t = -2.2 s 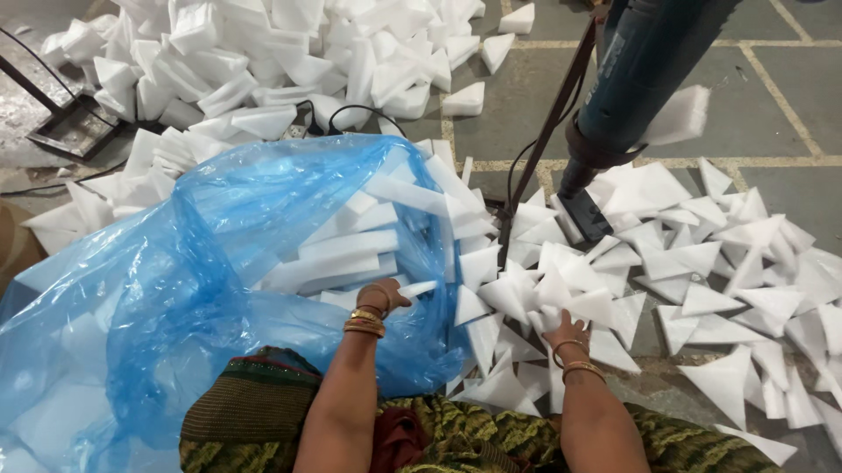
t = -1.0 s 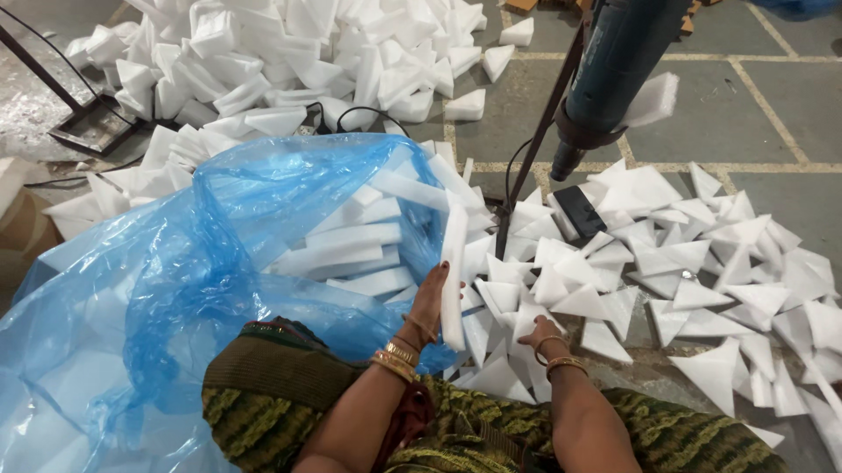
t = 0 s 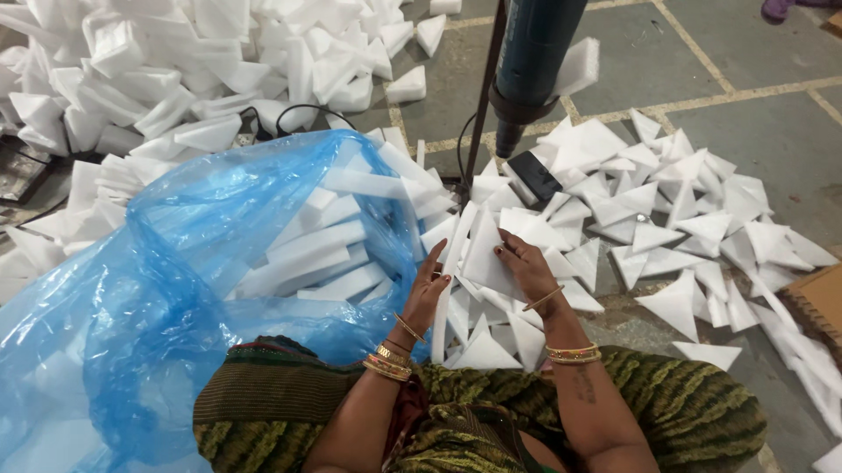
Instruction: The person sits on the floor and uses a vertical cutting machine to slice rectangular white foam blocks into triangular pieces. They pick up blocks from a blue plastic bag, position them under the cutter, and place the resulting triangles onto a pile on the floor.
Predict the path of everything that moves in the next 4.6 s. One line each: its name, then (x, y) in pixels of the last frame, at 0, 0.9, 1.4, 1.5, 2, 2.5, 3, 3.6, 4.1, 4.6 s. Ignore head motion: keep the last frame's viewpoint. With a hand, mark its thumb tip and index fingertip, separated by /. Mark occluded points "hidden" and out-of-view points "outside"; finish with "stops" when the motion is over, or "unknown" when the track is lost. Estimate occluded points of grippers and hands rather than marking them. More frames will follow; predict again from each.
long white foam strip: (446, 279) (434, 277) (439, 278) (438, 278) (458, 263) (483, 228) (450, 270) (443, 274) (427, 261) (400, 238)
white foam triangle: (485, 256) (477, 246) (470, 251) (470, 252) (482, 232) (511, 195) (476, 241) (470, 245) (450, 244) (438, 260)
left hand: (449, 279)/(446, 241) (434, 277)/(431, 236) (436, 278)/(434, 235) (436, 278)/(435, 235) (454, 254)/(462, 218) (481, 210)/(489, 177) (452, 274)/(448, 229) (446, 277)/(445, 234) (421, 249)/(417, 222) (391, 226)/(390, 207)
right hand: (496, 250)/(495, 234) (492, 257)/(494, 241) (485, 265)/(483, 233) (484, 265)/(481, 234) (496, 246)/(493, 219) (525, 207)/(524, 180) (493, 252)/(491, 223) (485, 254)/(483, 228) (472, 258)/(471, 237) (464, 266)/(460, 248)

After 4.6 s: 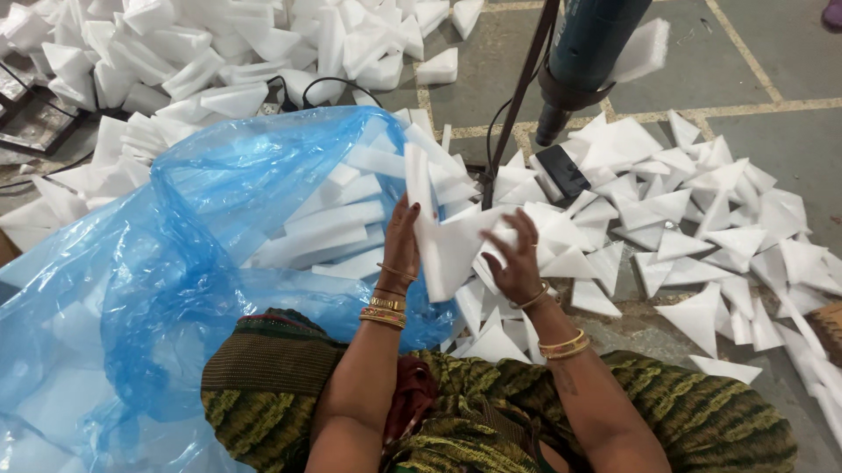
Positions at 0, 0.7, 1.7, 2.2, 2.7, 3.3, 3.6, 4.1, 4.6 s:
long white foam strip: (424, 221) (426, 231) (435, 245) (441, 250) (443, 254) (454, 261) (456, 260) (490, 229) (491, 244)
white foam triangle: (460, 247) (457, 261) (458, 274) (461, 280) (459, 283) (474, 292) (474, 292) (504, 265) (513, 272)
white foam triangle: hidden hidden (557, 238) (477, 235) (481, 232) (486, 237) (487, 236) (520, 206) (527, 212)
left hand: (417, 207)/(416, 188) (424, 215)/(416, 193) (438, 221)/(431, 209) (449, 228)/(433, 211) (448, 234)/(438, 210) (458, 237)/(461, 210) (459, 236)/(465, 210) (494, 197)/(500, 179) (502, 211)/(503, 181)
right hand: (487, 255)/(485, 237) (503, 308)/(503, 268) (532, 257)/(533, 248) (509, 226)/(517, 199) (496, 235)/(504, 213) (501, 234)/(495, 217) (502, 233)/(496, 216) (536, 204)/(533, 194) (542, 205)/(540, 182)

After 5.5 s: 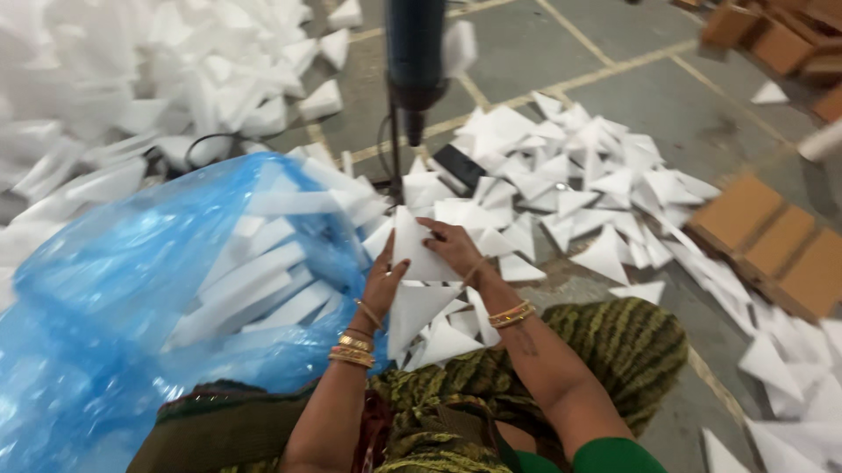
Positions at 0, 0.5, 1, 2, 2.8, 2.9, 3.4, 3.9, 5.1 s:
long white foam strip: (397, 282) (422, 284) (444, 288) (421, 277) (419, 230) (415, 216) (405, 221) (412, 272) (400, 275)
white foam triangle: (418, 306) (446, 339) (420, 248) (438, 264) (414, 240) (406, 226) (403, 229) (415, 266) (407, 266)
white foam triangle: (421, 252) (450, 244) (463, 240) hidden hidden hidden hidden hidden hidden
left hand: (408, 263)/(394, 230) (430, 262)/(447, 249) (432, 257)/(450, 251) (433, 267)/(423, 230) (415, 228)/(408, 195) (406, 211)/(398, 177) (401, 215)/(392, 183) (417, 259)/(409, 224) (402, 250)/(398, 219)
right hand: (423, 244)/(416, 221) (469, 224)/(460, 213) (492, 229)/(474, 212) (451, 225)/(441, 217) (436, 196)/(425, 187) (425, 185)/(417, 173) (417, 176)/(402, 164) (426, 223)/(412, 204) (420, 259)/(413, 228)

